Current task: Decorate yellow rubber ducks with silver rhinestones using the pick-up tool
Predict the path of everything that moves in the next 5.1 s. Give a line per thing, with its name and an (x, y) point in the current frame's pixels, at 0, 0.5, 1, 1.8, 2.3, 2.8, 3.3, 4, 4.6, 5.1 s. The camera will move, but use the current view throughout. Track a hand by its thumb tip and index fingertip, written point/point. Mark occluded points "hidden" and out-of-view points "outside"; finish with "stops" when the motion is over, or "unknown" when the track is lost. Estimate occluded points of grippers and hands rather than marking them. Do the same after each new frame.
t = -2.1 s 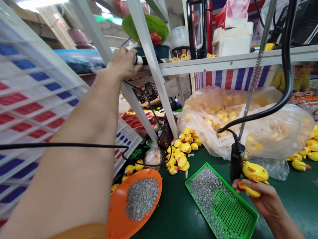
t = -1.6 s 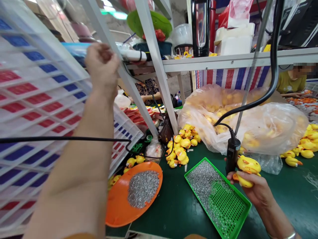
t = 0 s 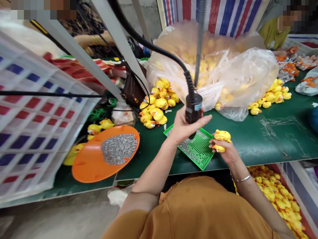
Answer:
black electric screwdriver: (193, 113) (170, 116) (181, 121) (177, 118) (180, 120) (182, 121) (177, 127) (193, 130) (208, 127) (202, 126)
yellow rubber duck: (221, 139) (222, 141) (218, 159) (209, 147) (211, 147) (211, 147) (219, 139) (220, 141) (224, 139) (224, 140)
left hand: (210, 117)/(203, 112) (194, 114)/(186, 108) (200, 120)/(195, 118) (196, 116)/(191, 116) (196, 119)/(192, 119) (198, 119)/(193, 121) (208, 120)/(200, 119) (223, 128)/(214, 124) (232, 123)/(223, 129) unknown
right hand: (214, 140)/(213, 136) (214, 141)/(213, 137) (211, 164)/(208, 160) (205, 149)/(202, 147) (203, 148)/(203, 146) (203, 147)/(203, 146) (211, 135)/(214, 137) (212, 137)/(213, 137) (213, 137)/(214, 135) (215, 138)/(217, 137)

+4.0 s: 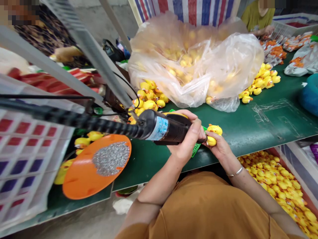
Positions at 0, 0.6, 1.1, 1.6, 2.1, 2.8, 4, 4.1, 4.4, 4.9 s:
black electric screwdriver: (170, 129) (192, 123) (185, 122) (177, 121) (175, 120) (176, 122) (196, 119) (194, 122) (169, 115) (166, 110)
yellow rubber duck: (213, 134) (217, 132) (216, 133) (216, 133) (214, 137) (213, 140) (212, 145) (213, 146) (216, 142) hidden
left hand: (201, 122)/(195, 119) (215, 115)/(210, 122) unknown
right hand: (205, 132)/(207, 132) (205, 132)/(207, 130) (207, 132)/(209, 131) (207, 132)/(209, 130) (205, 138)/(206, 137) (204, 140)/(204, 140) (203, 145)/(201, 144) (203, 145)/(202, 143) (206, 142)/(208, 141) (272, 153)/(284, 151)

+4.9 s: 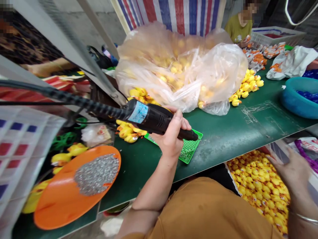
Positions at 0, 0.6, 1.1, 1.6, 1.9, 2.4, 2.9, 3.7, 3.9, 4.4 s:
black electric screwdriver: (157, 119) (162, 123) (166, 116) (169, 114) (164, 118) (159, 129) (164, 140) (175, 140) (183, 136) (182, 136)
yellow rubber duck: (236, 102) (236, 102) (236, 101) (234, 114) (231, 127) (215, 153) (217, 156) (212, 156) stops
left hand: (184, 109)/(177, 110) (189, 115)/(184, 116) (188, 109)/(183, 110) (190, 110)/(185, 110) (183, 114)/(180, 114) (183, 121)/(177, 121) (195, 129)/(186, 127) (203, 132)/(194, 129) (208, 129)/(201, 128) (208, 129)/(200, 133)
right hand: (263, 151)/(273, 148) (203, 146)/(201, 147) (231, 108)/(237, 105) unknown

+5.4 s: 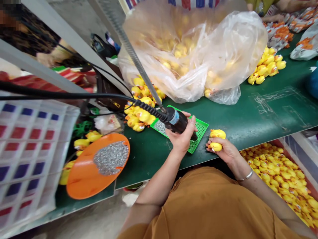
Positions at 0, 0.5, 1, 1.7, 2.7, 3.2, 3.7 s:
black electric screwdriver: (177, 121) (178, 122) (169, 137) (185, 126) (165, 106) (164, 98) (173, 101)
yellow rubber duck: (217, 139) (216, 139) (215, 137) (216, 133) (303, 167) hidden hidden
yellow rubber duck: hidden hidden hidden hidden hidden (263, 77) (246, 106)
left hand: (196, 116)/(190, 116) (195, 116)/(189, 116) (204, 127)/(192, 120) (214, 117)/(203, 122) (190, 97)/(183, 97) (184, 92)/(179, 93) (193, 98)/(187, 98)
right hand: (208, 139)/(209, 138) (208, 138)/(210, 137) (206, 136)/(209, 135) (207, 134)/(208, 131) (285, 147)/(287, 135) (257, 82)/(257, 81) (245, 107)/(247, 97)

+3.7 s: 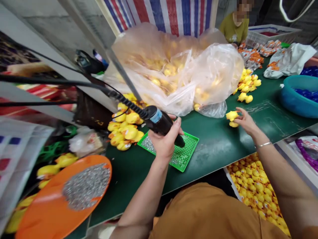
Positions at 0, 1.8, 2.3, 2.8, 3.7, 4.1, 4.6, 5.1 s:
black electric screwdriver: (160, 122) (169, 156) (156, 151) (126, 146) (151, 133) (153, 138) (134, 147) (132, 153)
yellow rubber duck: (233, 118) hidden (65, 150) (65, 150) (65, 150) (65, 150) (65, 150) hidden
yellow rubber duck: hidden hidden hidden (156, 121) (193, 141) (208, 147) (207, 153) (204, 156)
left hand: (181, 118)/(176, 118) (199, 176)/(186, 163) (181, 158)/(175, 151) (153, 142)/(155, 138) (174, 128)/(170, 126) (174, 132)/(169, 129) (163, 137)/(158, 134) (165, 141)/(161, 137)

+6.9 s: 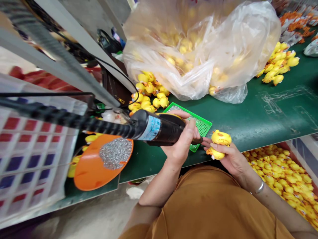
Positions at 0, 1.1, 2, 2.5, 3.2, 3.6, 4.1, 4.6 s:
black electric screwdriver: (164, 129) (167, 135) (196, 110) (189, 108) (180, 112) (177, 116) (171, 111) (194, 111)
yellow rubber duck: (220, 143) (218, 135) (223, 129) (220, 128) (225, 129) (220, 134) stops
left hand: (196, 122)/(188, 117) (205, 131)/(196, 120) (230, 105)/(218, 106) (221, 102)/(211, 111) (200, 106)/(194, 108) (196, 110)/(191, 111) (198, 104)/(190, 105) (227, 104)/(216, 103)
right hand: (210, 145)/(209, 138) (207, 134)/(210, 133) (212, 127)/(215, 127) (208, 126)/(213, 124) (214, 127)/(218, 125) (210, 134)/(212, 128) (208, 135)/(211, 131) (209, 135)/(209, 133)

